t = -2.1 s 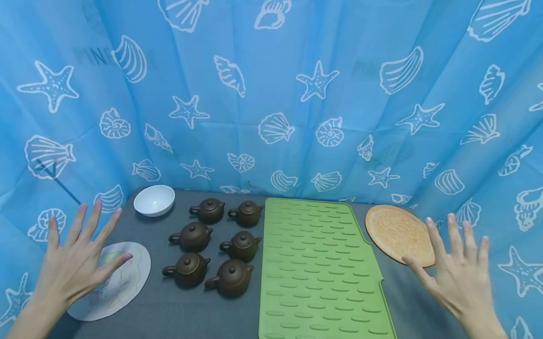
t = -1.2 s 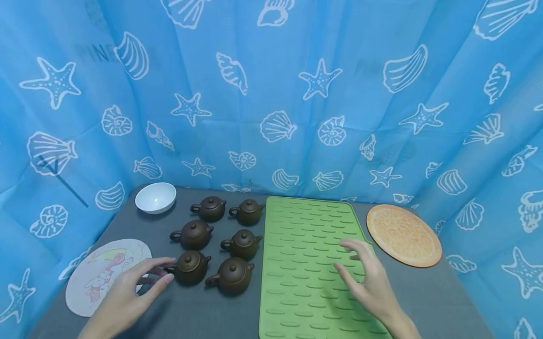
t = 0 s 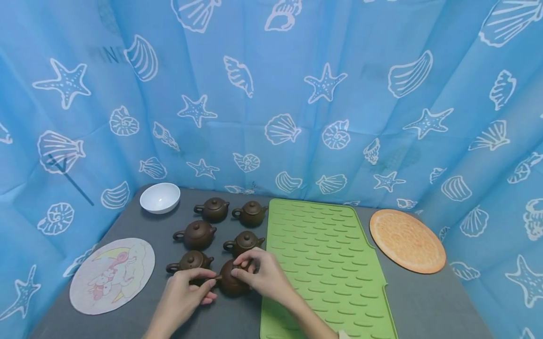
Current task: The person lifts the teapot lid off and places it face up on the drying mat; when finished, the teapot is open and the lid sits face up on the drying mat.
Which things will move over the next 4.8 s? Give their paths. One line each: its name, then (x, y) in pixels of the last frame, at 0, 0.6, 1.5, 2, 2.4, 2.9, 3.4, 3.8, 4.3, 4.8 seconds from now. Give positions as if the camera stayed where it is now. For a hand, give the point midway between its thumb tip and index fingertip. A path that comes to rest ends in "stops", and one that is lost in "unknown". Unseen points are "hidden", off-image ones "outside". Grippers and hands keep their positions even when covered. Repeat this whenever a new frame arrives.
brown clay teapot lid: (236, 270) (239, 269) (278, 251) (281, 263) (279, 266) stops
left hand: (220, 280) (221, 279) (221, 280) (221, 280) (221, 280) (221, 277) (228, 260) (233, 242) stops
right hand: (238, 269) (245, 264) (277, 253) (285, 262) (285, 263) (281, 265) (276, 249) (256, 240) (250, 238) (252, 236)

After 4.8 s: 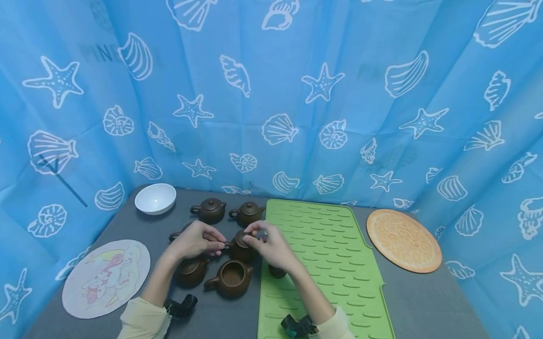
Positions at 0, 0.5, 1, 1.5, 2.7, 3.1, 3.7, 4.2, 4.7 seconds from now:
brown clay teapot lid: (243, 239) (269, 237) (290, 240) (302, 253) (304, 269) stops
left hand: (230, 244) (229, 245) (229, 245) (229, 245) (230, 244) (232, 239) (233, 224) (236, 211) (236, 210)
right hand: (249, 237) (277, 238) (294, 236) (304, 254) (306, 270) (313, 259) (299, 238) (265, 212) (254, 206)

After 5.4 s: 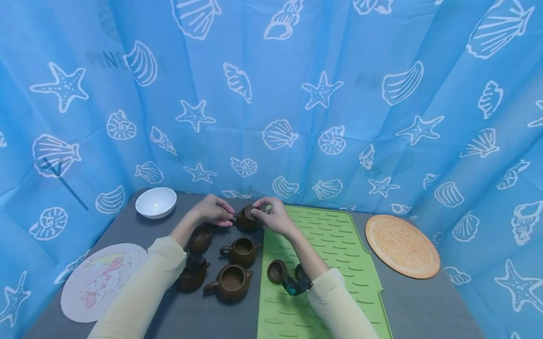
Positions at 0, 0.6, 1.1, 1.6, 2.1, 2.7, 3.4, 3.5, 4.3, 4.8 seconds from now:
brown clay teapot lid: (250, 212) (286, 226) (319, 245) (325, 263) (328, 275) stops
left hand: (238, 215) (238, 215) (238, 215) (238, 215) (238, 215) (238, 215) (235, 213) (234, 214) (226, 198) (200, 202)
right hand: (257, 210) (293, 219) (319, 244) (331, 265) (333, 277) (333, 277) (330, 269) (331, 267) (293, 244) (247, 221)

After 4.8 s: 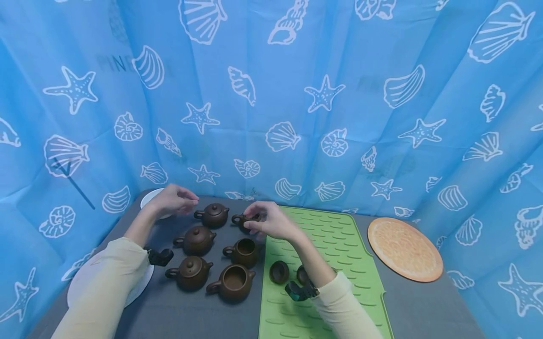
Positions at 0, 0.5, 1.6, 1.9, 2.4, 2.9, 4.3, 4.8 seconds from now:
brown clay teapot lid: (215, 209) (215, 209) (224, 207) (249, 209) (275, 225) (280, 239) (280, 243) (284, 243)
left hand: (204, 202) (201, 212) (204, 213) (203, 213) (203, 213) (203, 213) (203, 211) (194, 215)
right hand: (250, 221) (223, 208) (231, 206) (256, 208) (280, 222) (284, 238) (282, 241) (285, 233)

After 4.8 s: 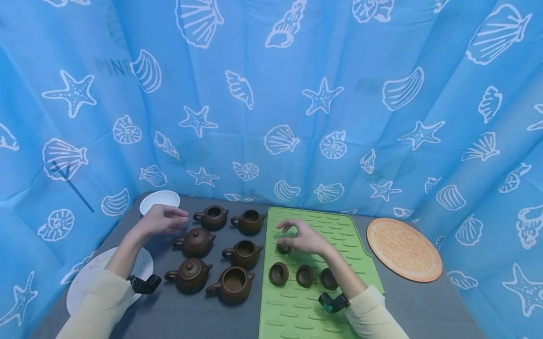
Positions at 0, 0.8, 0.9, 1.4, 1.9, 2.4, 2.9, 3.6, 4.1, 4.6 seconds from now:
brown clay teapot lid: (197, 236) (197, 236) (197, 236) (197, 236) (193, 238) (201, 234) (251, 238) (310, 236) (306, 248) (305, 247)
left hand: (192, 218) (183, 237) stops
right hand: (284, 235) (246, 233) (236, 234) (202, 232) (198, 235) (207, 232) (258, 235) (311, 235) (311, 245) (308, 245)

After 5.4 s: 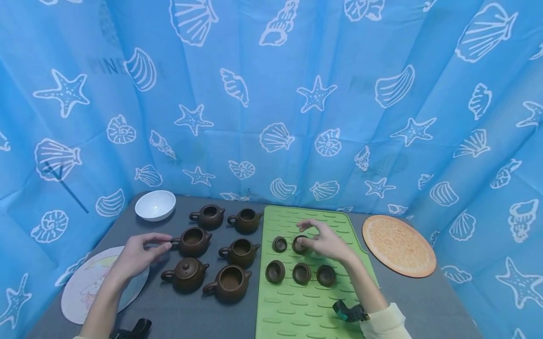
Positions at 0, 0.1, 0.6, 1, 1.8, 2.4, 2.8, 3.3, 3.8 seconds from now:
brown clay teapot lid: (186, 268) (186, 268) (186, 268) (186, 268) (184, 270) (209, 261) (251, 248) (292, 233) (320, 241)
left hand: (175, 241) (174, 243) (171, 265) (171, 270) stops
right hand: (302, 233) (298, 234) (257, 249) (220, 260) (189, 268) (216, 260) (254, 242) (294, 233) (327, 238)

